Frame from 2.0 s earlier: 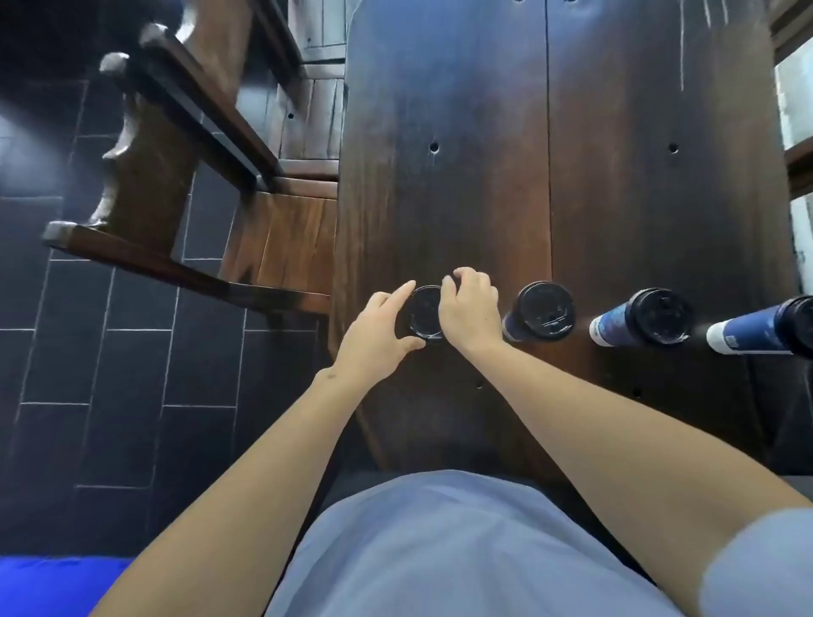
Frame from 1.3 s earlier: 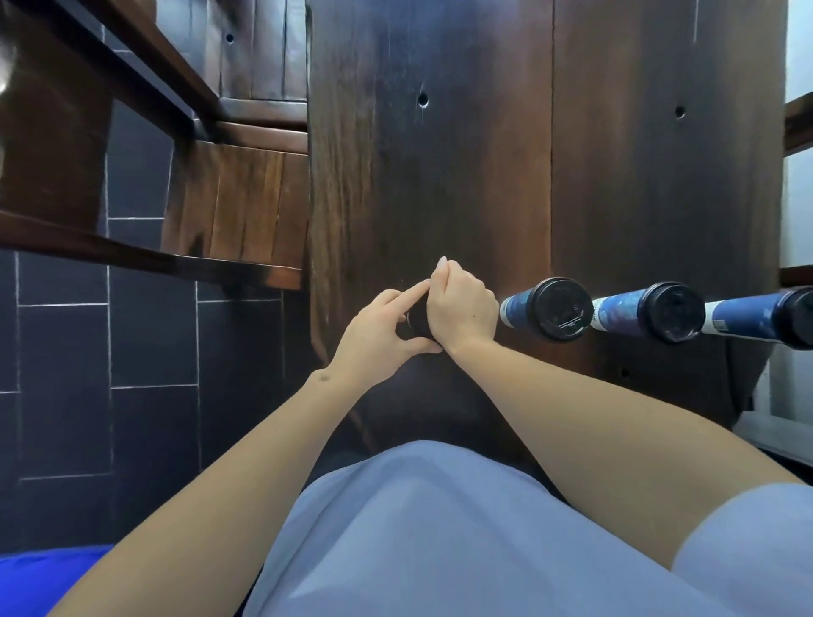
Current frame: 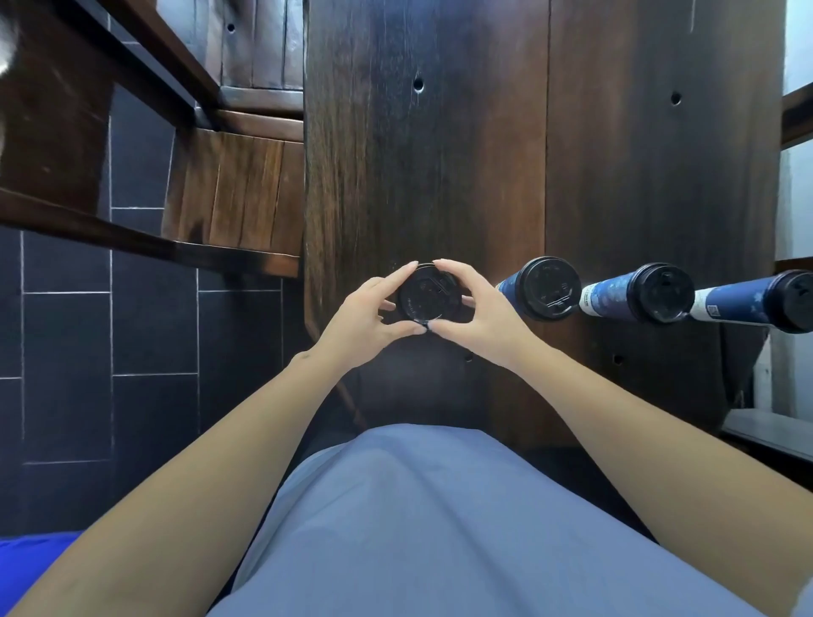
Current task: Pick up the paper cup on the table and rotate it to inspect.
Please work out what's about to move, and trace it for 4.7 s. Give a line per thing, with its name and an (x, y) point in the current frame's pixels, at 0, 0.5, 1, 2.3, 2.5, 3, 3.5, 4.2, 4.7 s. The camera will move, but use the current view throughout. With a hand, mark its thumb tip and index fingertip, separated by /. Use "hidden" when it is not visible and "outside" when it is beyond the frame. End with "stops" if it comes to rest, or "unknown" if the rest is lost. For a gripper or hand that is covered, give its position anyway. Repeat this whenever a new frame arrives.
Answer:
blue paper cup with black lid: (428, 295) (429, 290) (414, 286) (440, 345) (435, 322) (464, 306) (470, 309) (466, 312) (478, 313)
left hand: (417, 325)/(410, 262) (417, 320)/(412, 260) (418, 279)/(405, 236) (410, 319)/(411, 276) (385, 299)/(380, 277) (413, 349)/(395, 246) (411, 335)/(403, 258) (414, 352)/(401, 258) (412, 380)/(403, 248)
right hand: (432, 320)/(435, 268) (431, 322)/(436, 263) (422, 280)/(424, 237) (434, 323)/(434, 288) (471, 348)/(475, 286) (517, 338)/(519, 270) (541, 339)/(536, 261) (529, 351)/(532, 270) (545, 350)/(541, 272)

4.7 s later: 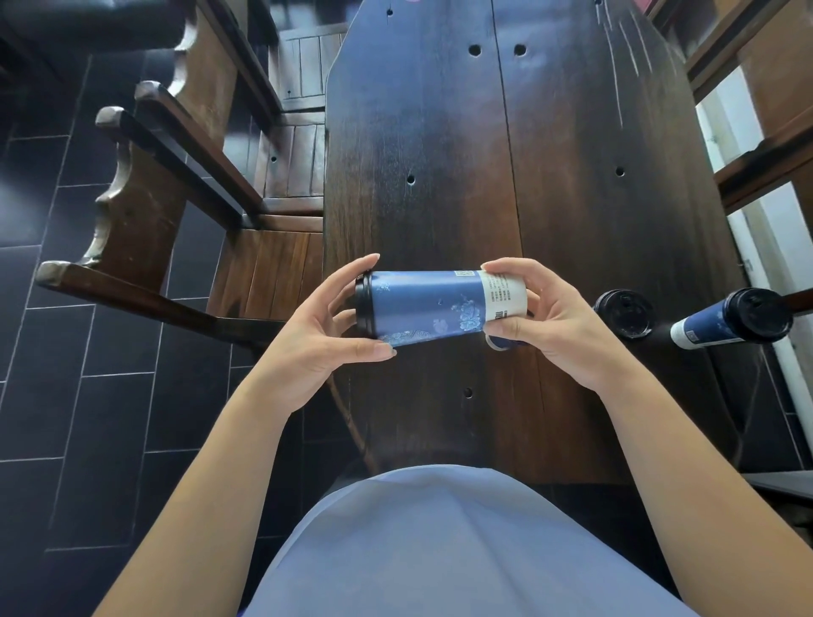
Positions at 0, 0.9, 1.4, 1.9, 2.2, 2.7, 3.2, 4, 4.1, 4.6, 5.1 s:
blue paper cup with black lid: (437, 305) (434, 320) (432, 305) (431, 302) (424, 326) (464, 355) (467, 353) (436, 309) (430, 304) (435, 320) (434, 320)
left hand: (388, 353)/(380, 263) (391, 352)/(380, 278) (384, 347)/(374, 258) (382, 363)/(366, 253) (370, 371)/(366, 279) (414, 398)/(389, 304) (421, 401)/(397, 303) (392, 302)/(371, 227) (396, 292)/(374, 223) (431, 267)/(420, 239) (444, 289)/(422, 238)
right hand: (491, 329)/(485, 277) (482, 348)/(481, 287) (485, 329)/(482, 271) (487, 325)/(494, 265) (478, 365)/(487, 281) (517, 380)/(510, 311) (521, 375)/(512, 313) (465, 360)/(467, 294) (452, 373)/(455, 303) (407, 401)/(438, 312) (462, 265)/(451, 220)

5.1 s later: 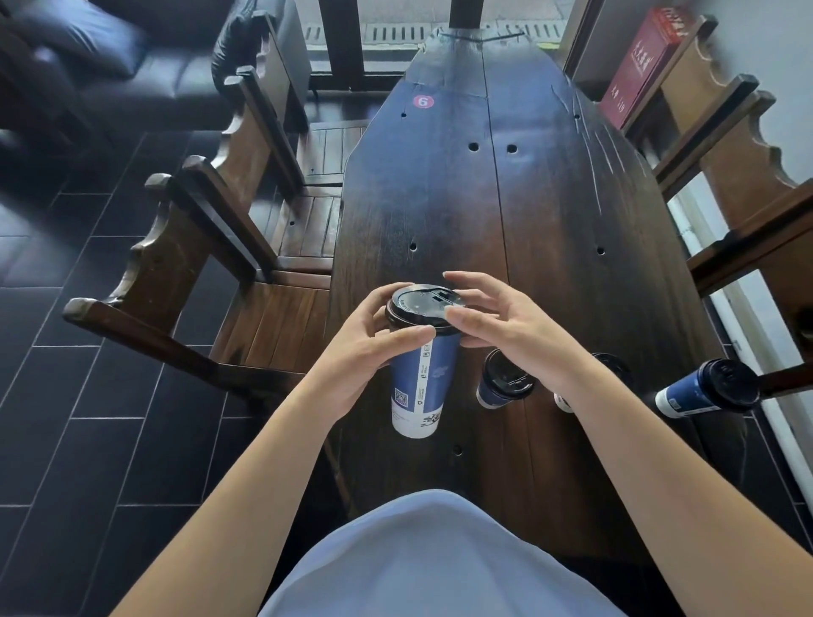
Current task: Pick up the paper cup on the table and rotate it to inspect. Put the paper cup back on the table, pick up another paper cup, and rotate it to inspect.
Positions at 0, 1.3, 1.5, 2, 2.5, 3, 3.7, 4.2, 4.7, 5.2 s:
blue paper cup with black lid: (422, 360) (407, 346) (405, 351) (405, 353) (412, 356) stops
blue paper cup with black lid: (504, 379) (504, 379) (504, 379) (504, 379) (504, 379) (504, 374) (485, 360) (474, 361) (470, 362) (476, 361)
left hand: (432, 333)/(416, 291) (404, 373)/(397, 329) (403, 375)/(396, 336) (407, 380)/(394, 333) (497, 364)/(495, 313) (499, 399)/(493, 342) (482, 382)/(473, 335) stops
right hand: (447, 312)/(440, 276) (410, 371)/(413, 331) (412, 379)/(413, 335) (408, 379)/(417, 329) (501, 359)/(515, 317) (507, 397)/(511, 346) (486, 382)/(490, 338) (488, 316)/(483, 331) (485, 317)/(479, 341) (477, 318)/(474, 333)

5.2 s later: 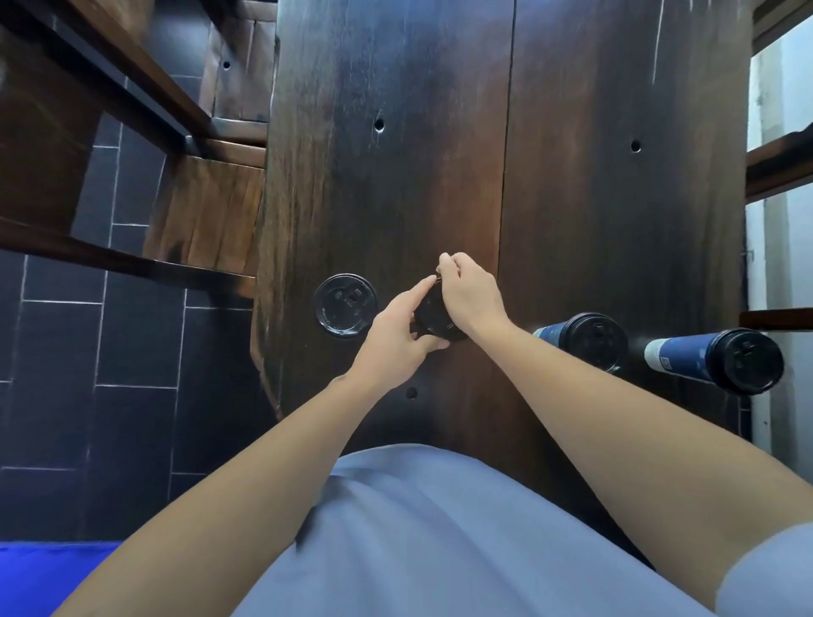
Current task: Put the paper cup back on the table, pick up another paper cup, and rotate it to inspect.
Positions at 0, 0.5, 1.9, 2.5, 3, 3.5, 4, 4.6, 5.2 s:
blue paper cup with black lid: (440, 310) (449, 309) (465, 345) (491, 334) (483, 308) (496, 295) (512, 306) (447, 335) (521, 345)
left hand: (443, 341)/(432, 280) (439, 338)/(431, 280) (468, 304)/(437, 272) (447, 343)/(455, 264) (436, 336)/(431, 254) (440, 327)/(434, 234) (455, 344)/(440, 237) (369, 386)/(375, 255) (449, 371)/(440, 267)
right hand: (447, 256)/(441, 273) (444, 341)/(449, 278) (464, 341)/(484, 276) (517, 338)/(502, 288) (559, 329)/(560, 280) (564, 318)/(566, 258) (575, 341)/(578, 270) (508, 386)/(528, 305) (568, 389)/(599, 298)

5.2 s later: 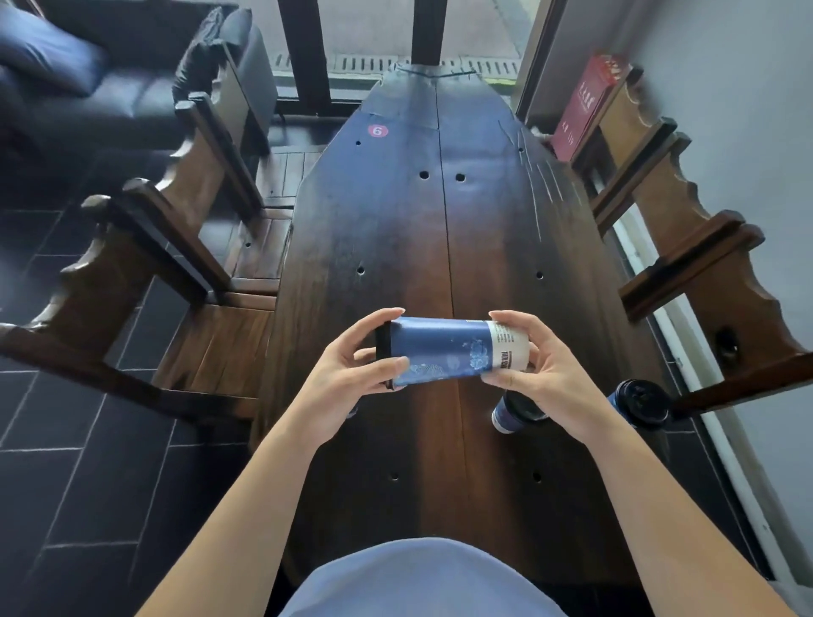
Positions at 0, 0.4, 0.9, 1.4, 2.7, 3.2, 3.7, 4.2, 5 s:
blue paper cup with black lid: (450, 350) (459, 346) (474, 338) (471, 333) (474, 337) (473, 333) (481, 338) (478, 335) (457, 348)
left hand: (406, 361)/(398, 311) (422, 371)/(400, 310) (435, 364)/(416, 299) (429, 367)/(421, 301) (439, 348)/(413, 288) (436, 337)/(411, 277) (446, 360)/(426, 288) (445, 327)/(414, 270) (453, 308)/(420, 283)
right hand: (483, 377)/(489, 321) (495, 368)/(498, 312) (512, 365)/(512, 304) (506, 366)/(510, 302) (508, 370)/(511, 305) (509, 370)/(507, 324) (519, 375)/(523, 314) (520, 372)/(516, 326) (452, 419)/(458, 365)

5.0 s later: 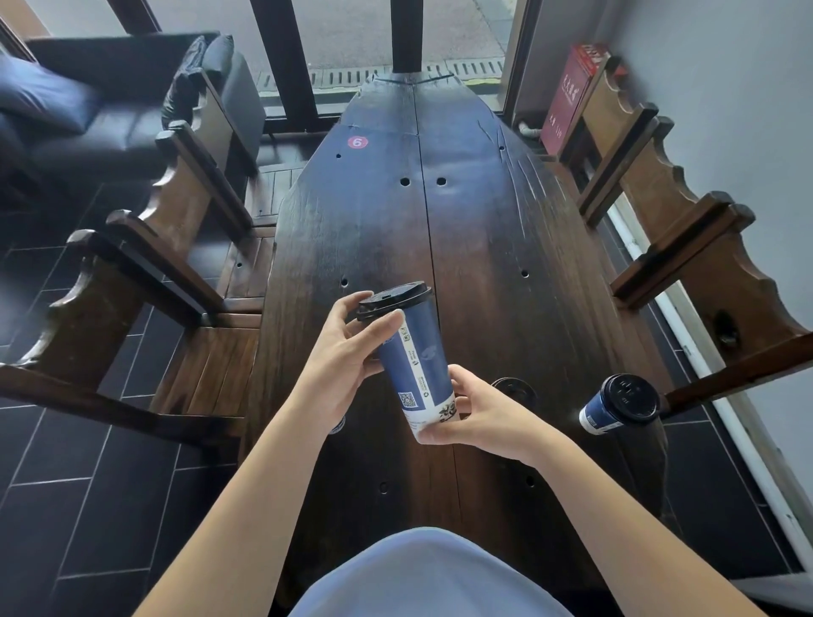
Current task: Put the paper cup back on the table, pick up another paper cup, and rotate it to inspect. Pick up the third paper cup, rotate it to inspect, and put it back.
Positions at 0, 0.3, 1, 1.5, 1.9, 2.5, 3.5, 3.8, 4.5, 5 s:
blue paper cup with black lid: (413, 359) (416, 368) (414, 380) (418, 369) (408, 383) (403, 397) (397, 387) stops
blue paper cup with black lid: (512, 393) (512, 393) (512, 393) (512, 393) (512, 393) (512, 393) (512, 393) (512, 393) (570, 327) (543, 311)
left hand: (399, 320)/(377, 295) (407, 328)/(389, 307) (416, 351)/(394, 316) (422, 384)/(406, 330) (409, 402)/(390, 357) (401, 415)/(386, 373) (403, 407)/(386, 363) (468, 405)/(463, 365) (512, 426)/(498, 372) (492, 408)/(473, 363)
right hand: (411, 433)/(418, 376) (411, 435)/(416, 379) (421, 339)/(418, 310) (427, 380)/(424, 331) (415, 404)/(412, 357) (410, 416)/(407, 370) (425, 409)/(426, 356) (494, 414)/(485, 383) (520, 426)/(510, 372) (492, 411)/(484, 361)

